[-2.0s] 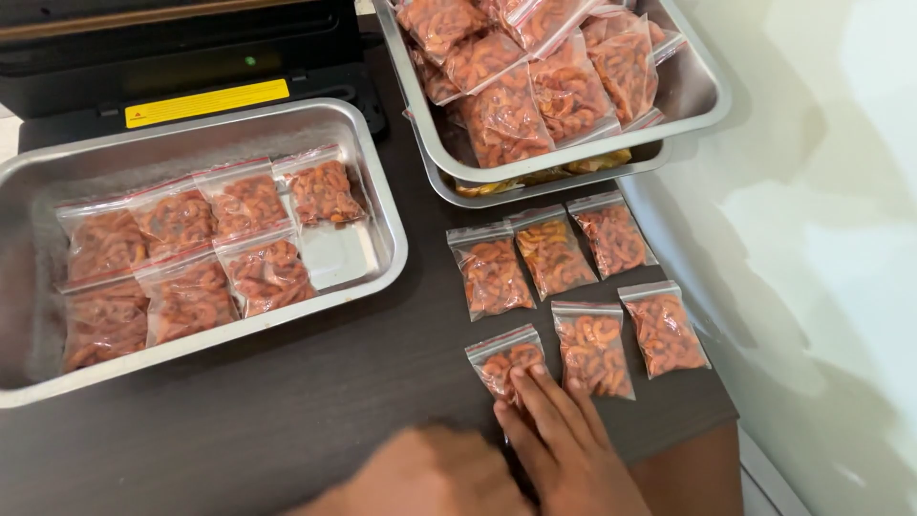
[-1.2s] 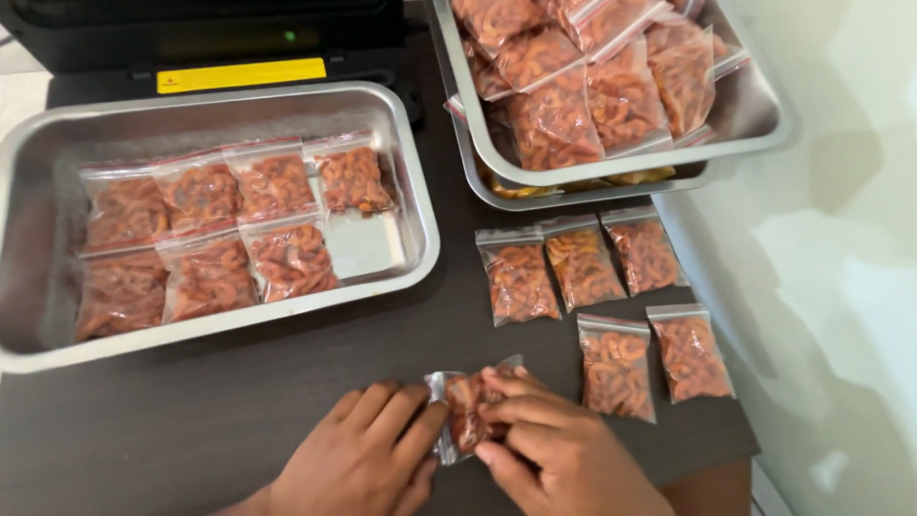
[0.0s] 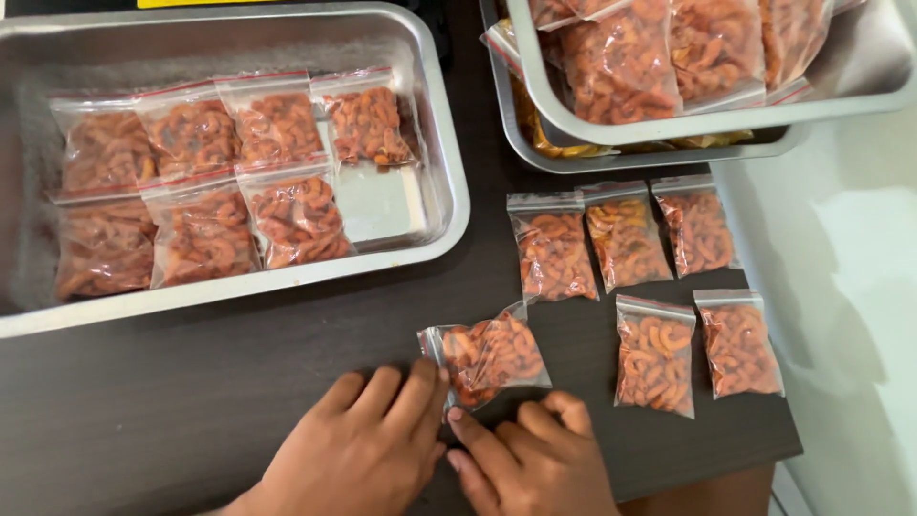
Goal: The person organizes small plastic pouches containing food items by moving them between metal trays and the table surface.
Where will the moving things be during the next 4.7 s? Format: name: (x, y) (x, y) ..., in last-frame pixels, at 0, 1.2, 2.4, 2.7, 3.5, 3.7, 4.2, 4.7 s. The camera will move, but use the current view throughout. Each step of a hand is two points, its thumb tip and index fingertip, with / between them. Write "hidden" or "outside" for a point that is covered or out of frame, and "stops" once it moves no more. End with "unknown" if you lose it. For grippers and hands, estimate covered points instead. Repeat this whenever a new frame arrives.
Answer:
small zip pouch of orange snacks: (487, 358) (482, 367) (490, 370) (481, 374) (490, 402) (504, 401) (498, 380) (493, 379)
left hand: (443, 437)/(441, 371) (416, 416)/(428, 360) (418, 398)/(430, 339) (469, 393)/(420, 330) (471, 457)/(550, 488) (467, 502)/(474, 429) (431, 442)/(445, 376) (434, 499)/(454, 425)
right hand: (456, 449)/(458, 419) (449, 447)/(454, 443) (443, 476)/(449, 438) (440, 508)/(451, 492) outside/(499, 481) (493, 480)/(493, 451) (466, 499)/(453, 437) (452, 508)/(456, 441)

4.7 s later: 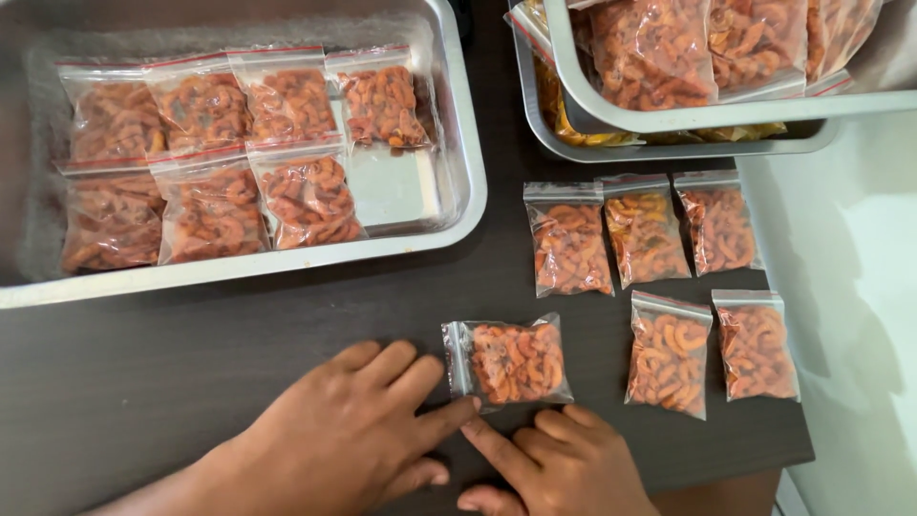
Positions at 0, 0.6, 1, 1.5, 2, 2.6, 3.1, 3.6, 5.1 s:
small zip pouch of orange snacks: (509, 363) (511, 364) (506, 382) (505, 393) (483, 362) (487, 321) (499, 284) (367, 180) (401, 191)
small zip pouch of orange snacks: (567, 241) (567, 241) (567, 241) (567, 241) (567, 241) (567, 241) (567, 241) (567, 241) (511, 333)
left hand: (447, 478)/(469, 406) (447, 381)/(449, 327) (477, 377)/(443, 322) (458, 423)/(506, 367) (472, 376)/(453, 293) (467, 357)/(448, 293) (414, 284)/(456, 297) (483, 372)/(478, 404) (457, 403)/(478, 329)
right hand: (464, 488)/(469, 423) (476, 482)/(466, 417) (485, 495)/(461, 444) (553, 405)/(537, 351) (507, 405)/(524, 337) (493, 381)/(497, 368) (512, 331)/(515, 332) (381, 195)/(394, 217) (516, 414)/(513, 390)

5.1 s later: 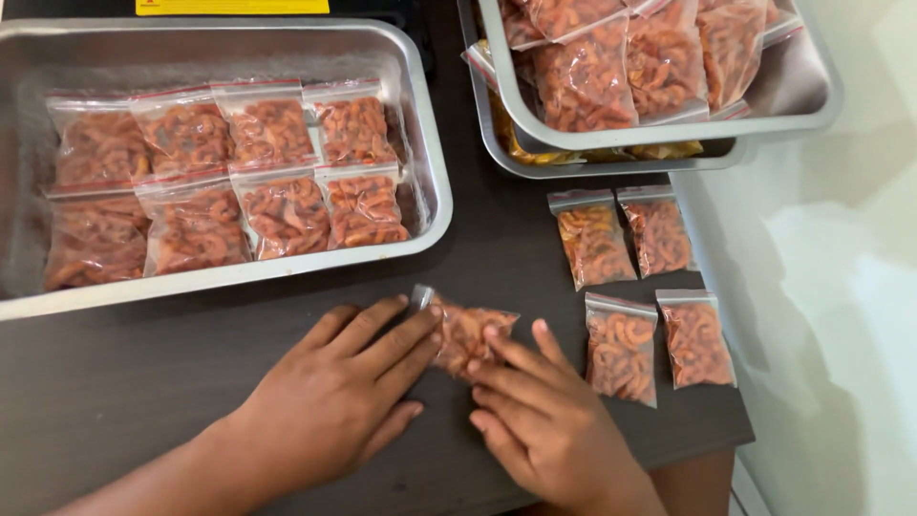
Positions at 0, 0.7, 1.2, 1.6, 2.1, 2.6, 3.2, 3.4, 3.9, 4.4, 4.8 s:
small zip pouch of orange snacks: (463, 337) (463, 318) (486, 329) (494, 324) (490, 318) (475, 330) (481, 343) (482, 343) (496, 344) (454, 357) (476, 373)
left hand: (419, 408)/(438, 338) (419, 423)/(439, 342) (449, 440)/(436, 343) (438, 418)/(431, 328) (449, 454)/(441, 364) (438, 389)/(431, 324) (422, 364)/(416, 285) (434, 370)/(417, 292) (443, 373)/(449, 308) (432, 384)/(421, 343) (450, 405)/(460, 393)
right hand: (473, 414)/(471, 394) (465, 402)/(472, 333) (464, 403)/(484, 331) (456, 418)/(456, 380) (455, 418)/(445, 377) (459, 418)/(447, 380) (441, 434)/(429, 404) (430, 456)/(411, 419) (453, 435)/(454, 399) (471, 463)/(452, 441) (479, 464)/(475, 445)

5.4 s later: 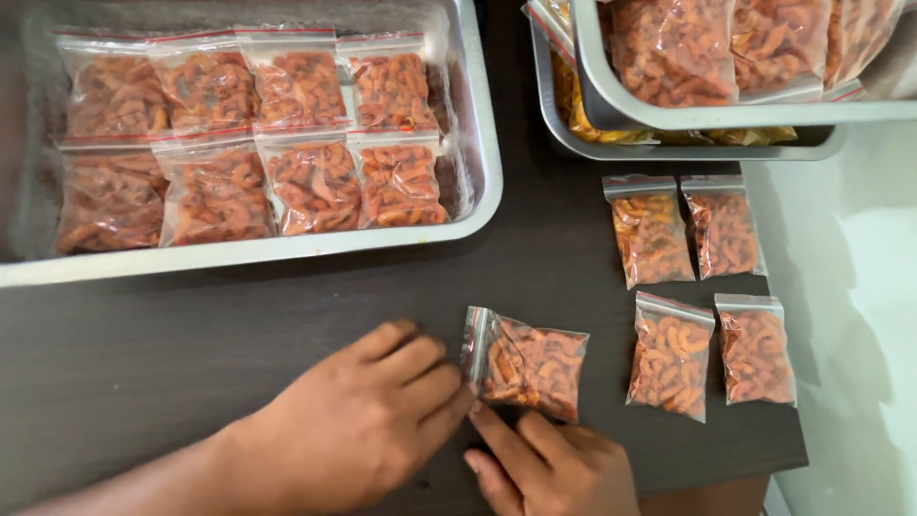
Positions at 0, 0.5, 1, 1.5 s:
small zip pouch of orange snacks: (526, 367) (520, 368) (518, 372) (486, 363)
left hand: (455, 431)/(457, 397) (467, 429)/(453, 392) (464, 383)/(472, 315) (439, 403)/(474, 311)
right hand: (474, 451)/(476, 411) (456, 451)/(468, 408) (447, 465)/(461, 407) (512, 404)/(511, 338)

